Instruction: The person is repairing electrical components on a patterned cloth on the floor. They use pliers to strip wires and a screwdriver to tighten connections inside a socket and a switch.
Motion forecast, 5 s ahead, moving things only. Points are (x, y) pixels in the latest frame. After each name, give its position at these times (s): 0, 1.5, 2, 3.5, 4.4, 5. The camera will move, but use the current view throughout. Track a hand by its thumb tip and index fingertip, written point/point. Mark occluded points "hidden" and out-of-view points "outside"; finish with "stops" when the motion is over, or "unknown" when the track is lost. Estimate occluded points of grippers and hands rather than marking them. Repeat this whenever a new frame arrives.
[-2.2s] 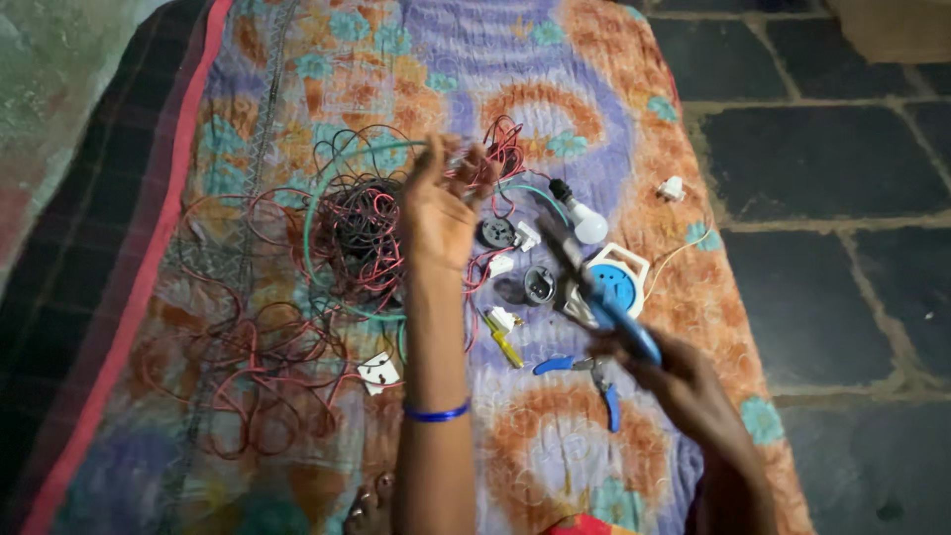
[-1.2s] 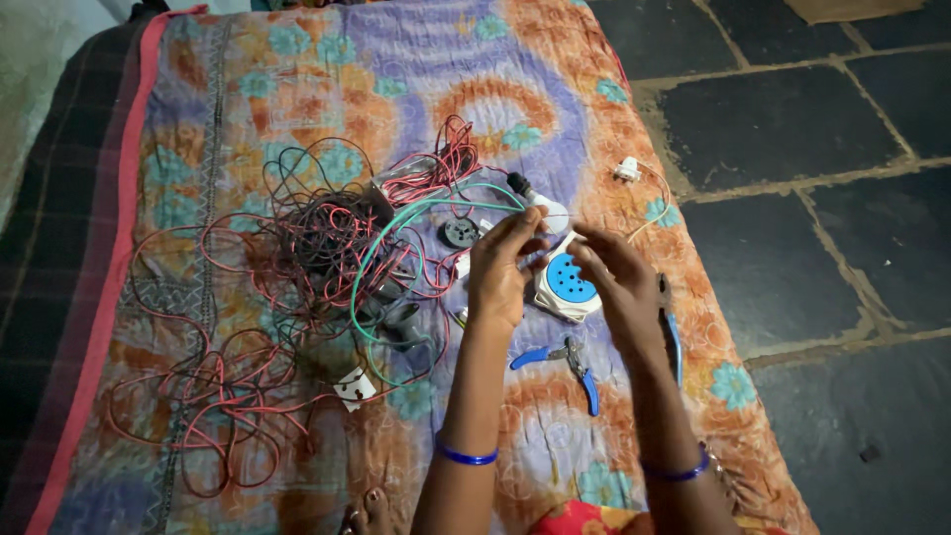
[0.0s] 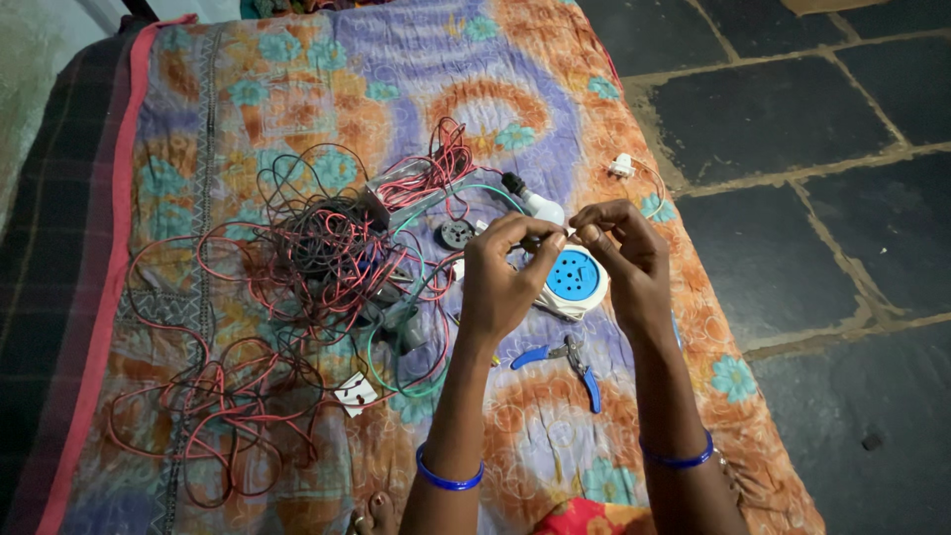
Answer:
green wire: (446, 196) (464, 187) stops
left hand: (557, 237)/(556, 234) (566, 247)/(572, 245) (539, 229)/(546, 221) (528, 249)/(538, 250) (529, 245)/(535, 246) (548, 246)/(548, 240)
right hand: (584, 232)/(584, 226) (583, 218)/(576, 203) (586, 230)/(566, 229) (565, 269)/(559, 273) (560, 265)/(556, 270) (558, 265)/(555, 271)

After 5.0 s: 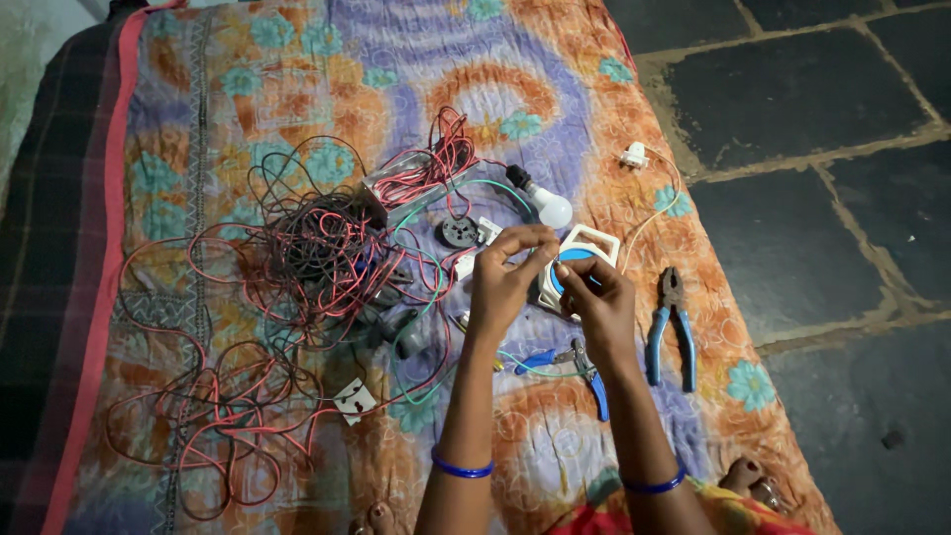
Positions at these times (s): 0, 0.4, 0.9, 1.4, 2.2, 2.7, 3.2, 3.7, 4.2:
left hand: (552, 249)/(552, 242) (541, 243)/(555, 241) (562, 251)/(551, 246) (552, 261)/(555, 256) (552, 253)/(559, 239) (565, 260)/(561, 242) (565, 255)/(557, 236) (506, 280)/(481, 260) (524, 293)/(494, 256)
right hand: (563, 269)/(560, 274) (567, 273)/(563, 280) (564, 268)/(572, 274) (577, 277)/(571, 288) (581, 276)/(575, 286) (578, 276)/(573, 283) (574, 273)/(575, 281) (568, 284)/(571, 292) (570, 282)/(570, 289)

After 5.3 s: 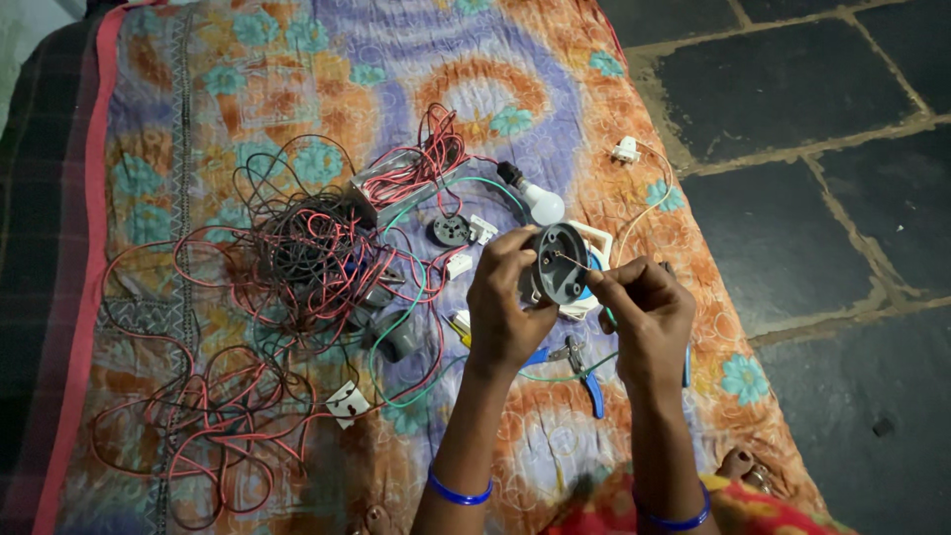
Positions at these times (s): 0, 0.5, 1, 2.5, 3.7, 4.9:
grey round bulb holder: (557, 263) (551, 248) (567, 261) (578, 279) (578, 280) (569, 285)
left hand: (560, 284)/(528, 249) (562, 284)/(520, 208) (563, 310)/(541, 232) (541, 302)/(559, 244) (550, 325)/(559, 244) (534, 322)/(559, 248)
right hand: (596, 275)/(606, 288) (613, 276)/(623, 287) (613, 294)/(629, 306) (612, 307)/(626, 319) (615, 314)/(629, 326) (597, 311)/(599, 295)

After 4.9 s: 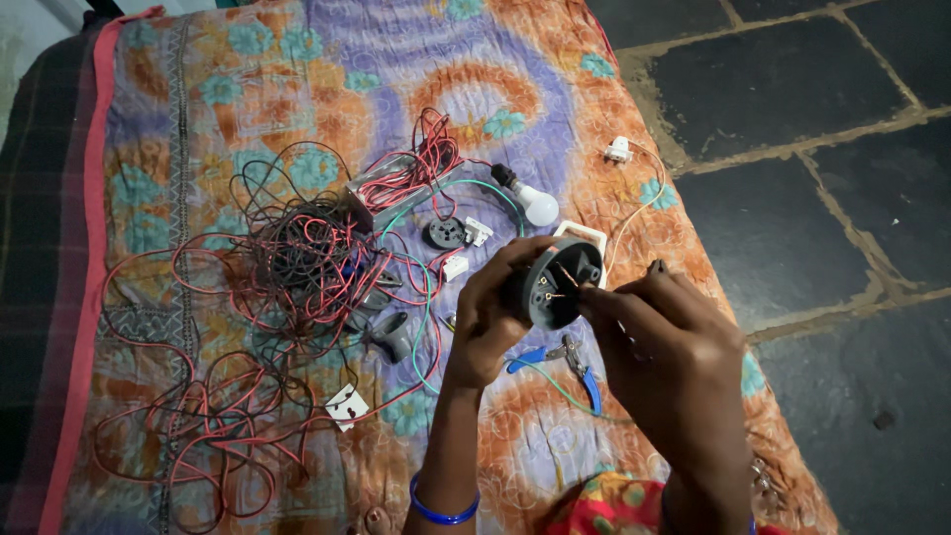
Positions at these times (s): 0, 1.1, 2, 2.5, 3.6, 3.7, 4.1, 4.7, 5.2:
grey round bulb holder: (560, 284) (555, 284) (555, 288) (557, 292) (515, 239) (516, 239) (518, 239) (535, 250) (537, 253)
left hand: (526, 322)/(550, 248) (518, 326)/(545, 252) (526, 318)/(551, 236) (530, 319)/(557, 236) (480, 257)/(497, 214) (479, 258)/(499, 215) (494, 272)/(497, 214) (521, 293)/(511, 213) (530, 295)/(518, 213)
right hand: (588, 310)/(589, 293) (580, 297)/(593, 271) (578, 299)/(578, 274) (583, 297)/(579, 274) (589, 271)/(597, 243) (574, 287)/(584, 255) (567, 267)/(570, 238) (569, 257)/(585, 257) (574, 257)/(583, 253)

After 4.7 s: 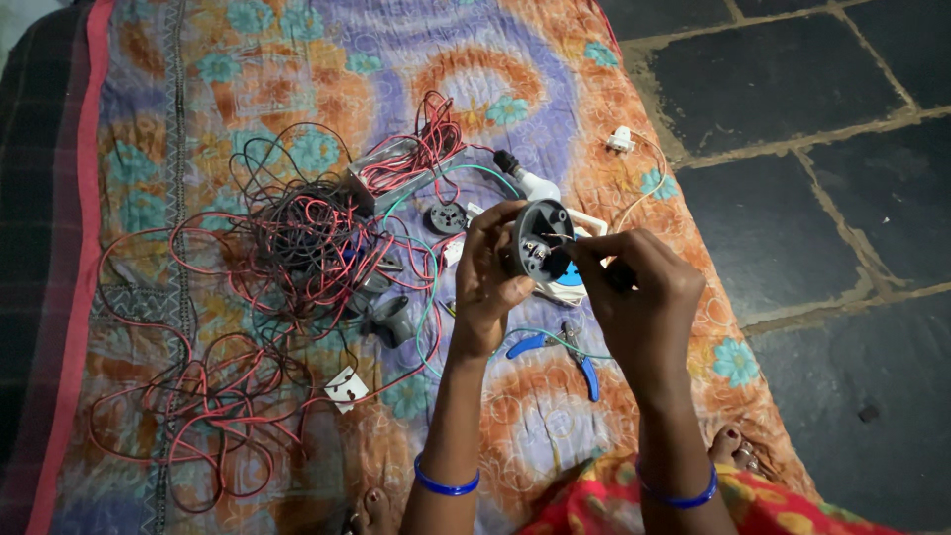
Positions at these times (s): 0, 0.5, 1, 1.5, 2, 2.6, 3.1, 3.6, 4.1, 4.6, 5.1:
green wire: (456, 166) (456, 167) (456, 167) (457, 169) (457, 168) (453, 169) (453, 173) (568, 245) (564, 214) (577, 232) (596, 233)
grey round bulb holder: (541, 241) (543, 243) (548, 246) (545, 249) (543, 245) (539, 254) (547, 252) (482, 226) (432, 219) (458, 224) (460, 223)
left hand: (527, 283)/(518, 203) (536, 285)/(524, 203) (538, 289)/(527, 204) (531, 288)/(522, 205) (528, 289)/(518, 205) (517, 289)/(522, 210) (528, 284)/(530, 214) (468, 255)/(456, 203) (431, 239)/(417, 201) (452, 246)/(443, 202) (453, 244)/(444, 201)
right hand: (576, 248)/(591, 249) (581, 248)/(589, 244) (578, 249)/(587, 238) (568, 251)/(578, 241) (570, 251)/(565, 238) (561, 261)/(550, 244) (553, 262)/(556, 251) (606, 304)/(595, 304) (538, 319)/(538, 309) (520, 314)/(525, 300) (554, 352)/(555, 351)

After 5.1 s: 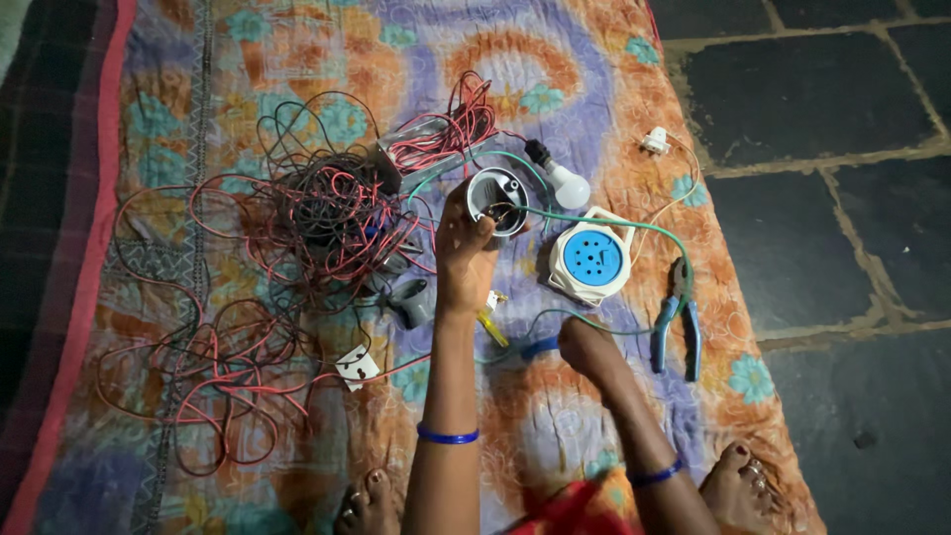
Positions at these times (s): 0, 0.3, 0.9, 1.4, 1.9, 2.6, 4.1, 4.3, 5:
green wire: (639, 226) (625, 255) (528, 306) (531, 302) (535, 302) (539, 301) (543, 301) (549, 296) (626, 231)
grey round bulb holder: (496, 202) (500, 200) (531, 207) (540, 207) (543, 209) (534, 204) (532, 208) (515, 202) (495, 200)
yellow screwdriver: (492, 328) (492, 328) (492, 328) (492, 328) (492, 328) (492, 328) (492, 328) (492, 328) (522, 317)
left hand: (489, 223)/(481, 177) (493, 222)/(483, 174) (515, 225)/(517, 178) (521, 220)/(528, 176) (530, 221)/(526, 173) (520, 215)/(516, 169) (521, 217)/(519, 176) (492, 213)/(493, 174) (476, 210)/(475, 175)
right hand: (567, 342)/(568, 341) (554, 371)/(532, 371) (552, 232)/(552, 213) (552, 233)/(548, 211) (552, 232)/(551, 215) (549, 233)/(544, 213) (537, 228)/(546, 214) (582, 222)/(595, 224) (545, 312)/(545, 305)

